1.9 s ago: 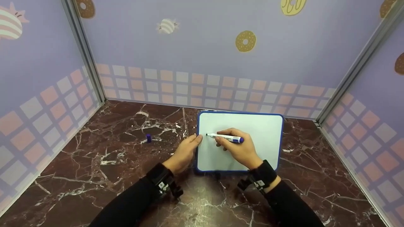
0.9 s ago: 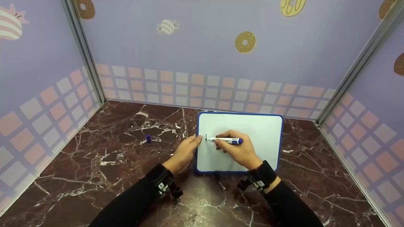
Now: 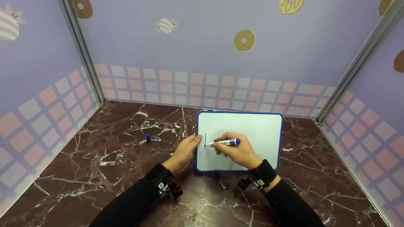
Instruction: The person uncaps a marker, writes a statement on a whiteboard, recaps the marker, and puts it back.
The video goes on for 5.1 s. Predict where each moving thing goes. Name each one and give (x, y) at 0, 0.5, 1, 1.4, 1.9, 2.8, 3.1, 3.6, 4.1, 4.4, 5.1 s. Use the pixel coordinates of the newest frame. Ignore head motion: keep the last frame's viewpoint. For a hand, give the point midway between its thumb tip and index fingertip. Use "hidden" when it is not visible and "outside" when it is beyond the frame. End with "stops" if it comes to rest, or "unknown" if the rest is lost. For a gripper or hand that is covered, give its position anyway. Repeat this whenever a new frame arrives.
white marker with blue end: (223, 143) (223, 145) (222, 146) (223, 146) (224, 141) (224, 141) (225, 141) (226, 141) (228, 140) stops
right hand: (212, 141) (212, 143) (211, 145) (211, 145) (213, 139) (213, 138) (214, 138) (215, 138) (217, 137) stops

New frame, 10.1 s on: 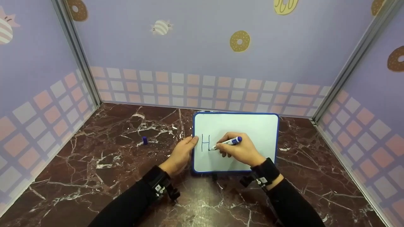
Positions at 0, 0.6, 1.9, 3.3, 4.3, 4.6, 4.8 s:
white marker with blue end: (226, 144) (229, 140) (230, 139) (235, 137) (234, 136) stops
right hand: (215, 143) (219, 139) (219, 137) (224, 136) (223, 134) stops

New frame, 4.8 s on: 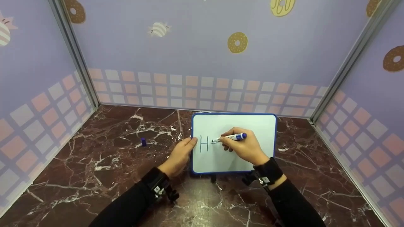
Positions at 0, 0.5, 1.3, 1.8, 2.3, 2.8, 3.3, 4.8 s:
right hand: (219, 136) (217, 138) (217, 141) (219, 141) (220, 140) (221, 140) (223, 136) (227, 134)

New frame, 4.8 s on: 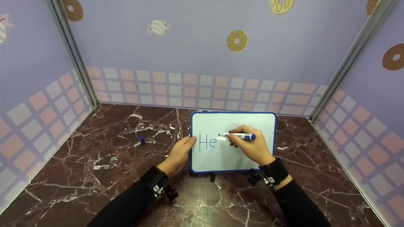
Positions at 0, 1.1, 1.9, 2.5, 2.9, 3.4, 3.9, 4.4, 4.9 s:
right hand: (226, 132) (225, 137) (225, 141) (225, 141) (229, 138) (231, 132) stops

